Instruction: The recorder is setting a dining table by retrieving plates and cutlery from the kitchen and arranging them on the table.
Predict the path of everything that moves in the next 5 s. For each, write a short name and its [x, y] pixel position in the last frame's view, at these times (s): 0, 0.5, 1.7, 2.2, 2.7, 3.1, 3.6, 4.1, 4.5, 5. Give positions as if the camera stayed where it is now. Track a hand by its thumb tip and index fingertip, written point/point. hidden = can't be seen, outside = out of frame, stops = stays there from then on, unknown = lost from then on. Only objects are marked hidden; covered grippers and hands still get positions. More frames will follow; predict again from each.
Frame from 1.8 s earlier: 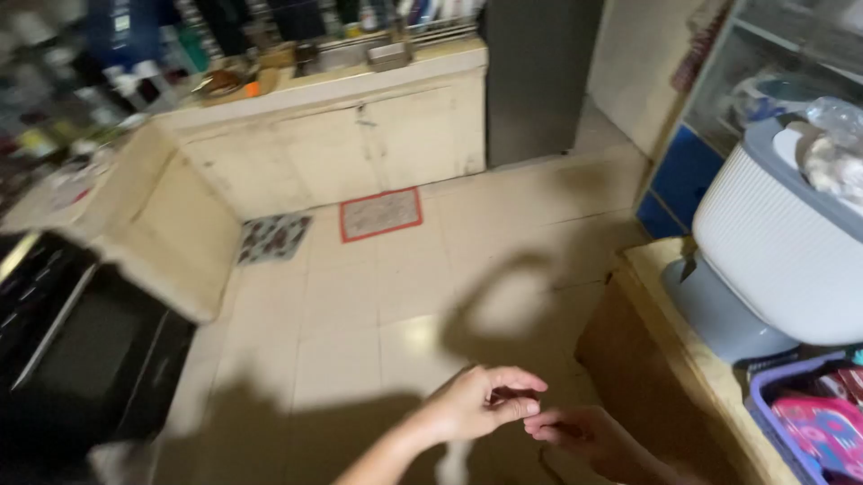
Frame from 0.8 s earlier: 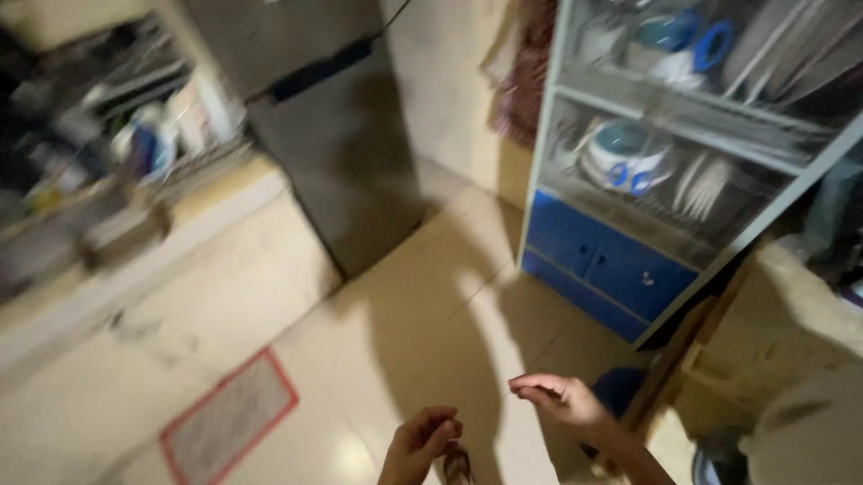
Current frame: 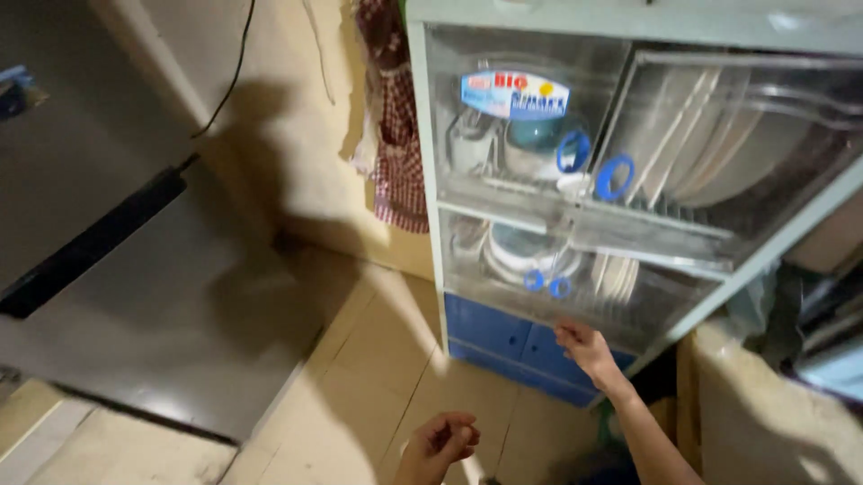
white plate with gray rim markings: hidden hidden hidden hidden hidden hidden hidden [626, 304] [573, 328] [553, 447]
clear lower cabinet door with blue handle: [623, 296] [625, 301] [676, 244] [676, 244] [676, 244] [676, 244] [676, 244] [676, 244] [676, 244] [655, 318]
clear upper cabinet door with blue handle: [715, 155] [715, 155] [715, 155] [715, 135] [703, 115] stops
left hand: [465, 433]/[471, 422] [476, 350]/[481, 346] [507, 292]/[516, 296] [597, 211]/[606, 195] [596, 201]/[603, 193] [593, 225]/[600, 210] [570, 271]/[576, 260] [546, 304]/[551, 300] [599, 317]/[608, 316] [682, 406]/[673, 388]
right hand: [560, 334]/[555, 330] [554, 290]/[550, 288] [615, 296]/[609, 308] [656, 253]/[650, 267] [684, 303]/[678, 317] [665, 265]/[661, 278] [654, 270]/[653, 279] [644, 296]/[642, 296] [585, 354]/[588, 367] [537, 474]/[538, 480]

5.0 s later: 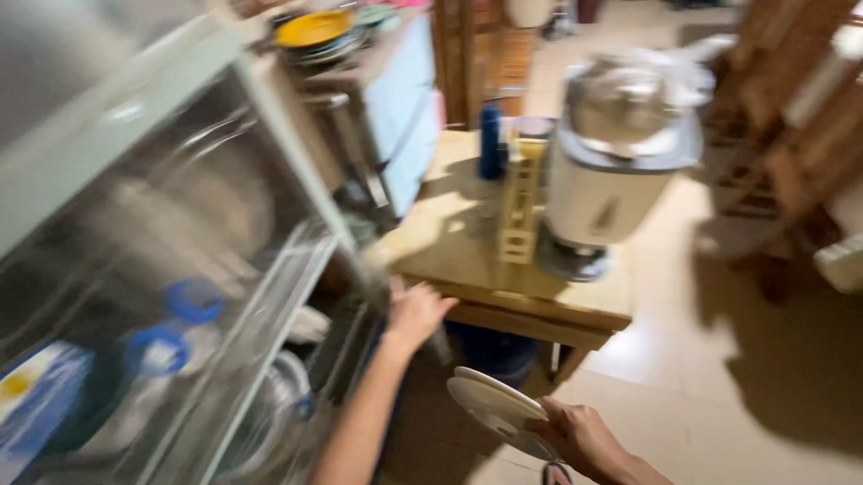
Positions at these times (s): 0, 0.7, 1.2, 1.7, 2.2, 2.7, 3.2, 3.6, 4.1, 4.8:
white plate with gray rim markings: [507, 408] [839, 399] outside outside outside outside outside outside outside outside
white plate with gray rim markings: [498, 416] hidden hidden hidden hidden hidden hidden outside outside outside
left hand: [453, 300]/[435, 303] [701, 345]/[736, 387] [814, 280]/[854, 301] [809, 140]/[814, 156] [806, 62]/[803, 77] outside outside outside outside outside
right hand: [534, 426]/[537, 424] outside outside outside outside outside outside outside outside outside

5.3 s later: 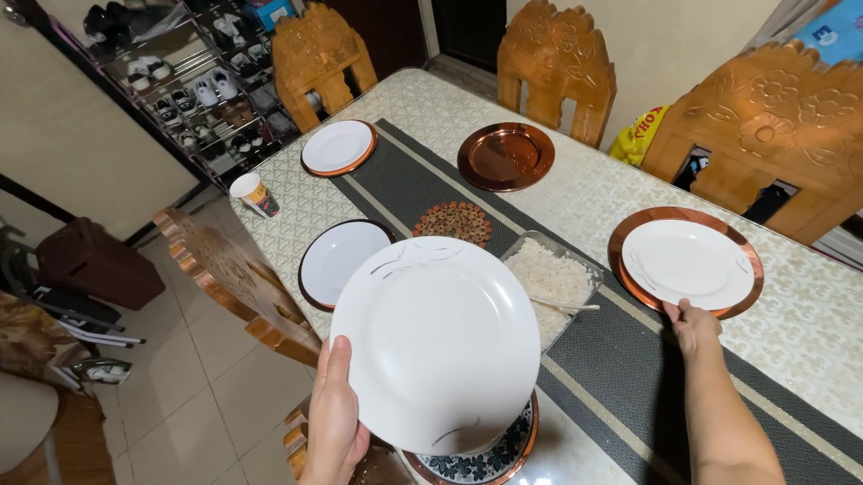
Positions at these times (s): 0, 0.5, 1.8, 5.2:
white plate with gray rim markings: [436, 345] [435, 342] [321, 209] [500, 151]
left hand: [337, 344]/[348, 328] [335, 343]/[347, 326] [140, 268]/[192, 245] [252, 239]/[263, 229]
right hand: [690, 309]/[694, 307] [686, 305]/[690, 309] [361, 231]/[362, 242] [486, 210]/[493, 197]

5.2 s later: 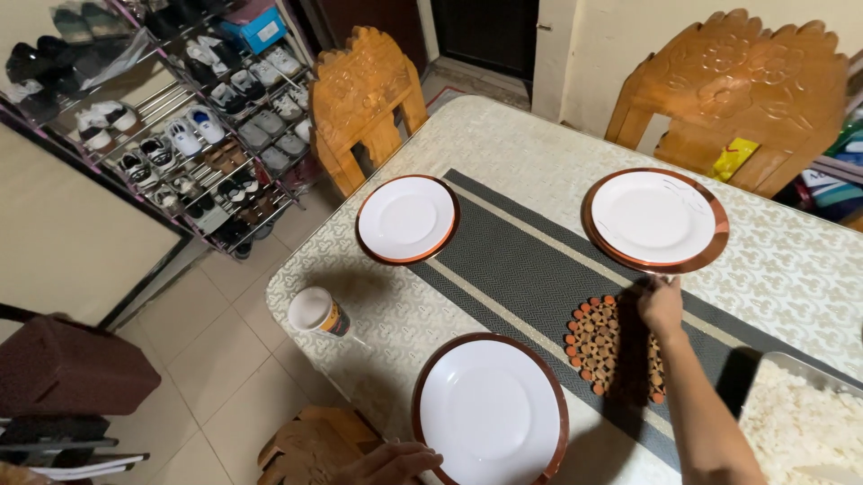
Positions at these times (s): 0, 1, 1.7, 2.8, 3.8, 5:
rectangular tray of rice: [806, 424] [809, 456] [818, 468] outside hidden hidden
left hand: [420, 478]/[436, 459] outside/[432, 484] outside unknown
right hand: [646, 299]/[648, 277] [700, 417]/[731, 394] [713, 432]/[739, 402] unknown

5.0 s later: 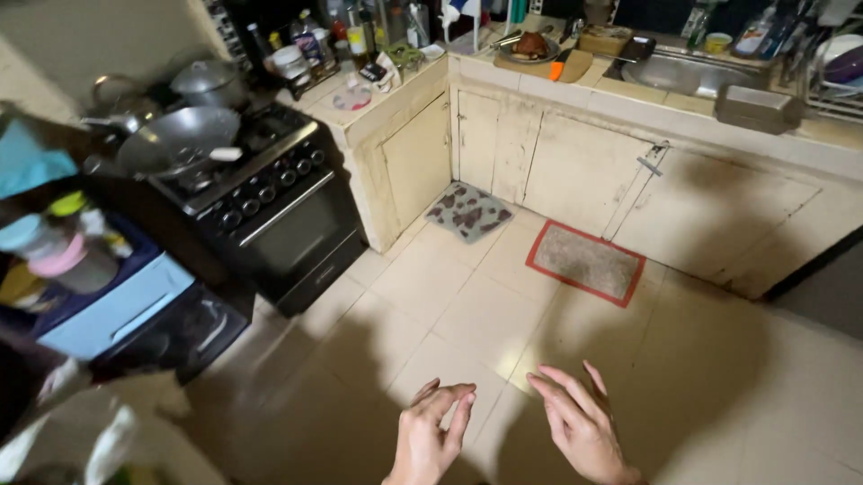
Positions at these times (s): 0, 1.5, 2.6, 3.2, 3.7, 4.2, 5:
green flower-shaped trivet: [403, 55] [403, 55] [401, 57] [374, 19] [364, 139] [426, 247] outside
left hand: [469, 400]/[469, 396] [423, 69]/[420, 71] [384, 46]/[384, 48] [390, 80]/[392, 82] [423, 132]/[417, 129] [445, 244]/[433, 262] outside
right hand: [547, 401]/[535, 379] [443, 54]/[441, 48] [410, 68]/[401, 70] [388, 32]/[379, 24] [381, 133]/[368, 134] [427, 239]/[435, 247] outside

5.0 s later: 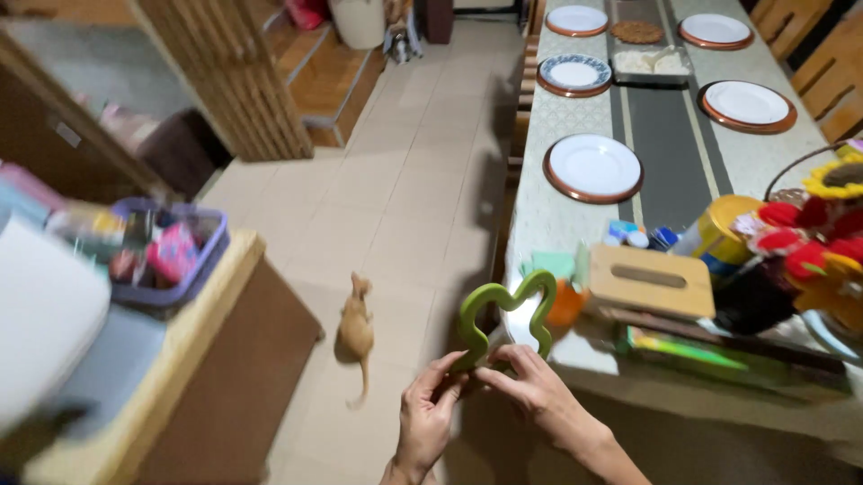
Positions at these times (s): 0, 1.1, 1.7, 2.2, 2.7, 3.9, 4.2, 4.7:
green flower-shaped trivet: [507, 319] outside [627, 47] [652, 100] [647, 121] hidden hidden hidden
left hand: [459, 386]/[466, 354] [549, 10]/[563, 8] [615, 52]/[624, 57] [641, 98]/[652, 102] [624, 121]/[637, 120] [472, 109]/[464, 122] [389, 262]/[374, 277] outside
right hand: [495, 393]/[474, 371] [562, 66]/[565, 29] [529, 96]/[544, 84] [535, 117]/[552, 114] [537, 120]/[553, 116] [452, 195]/[455, 193] [379, 299]/[378, 303] outside

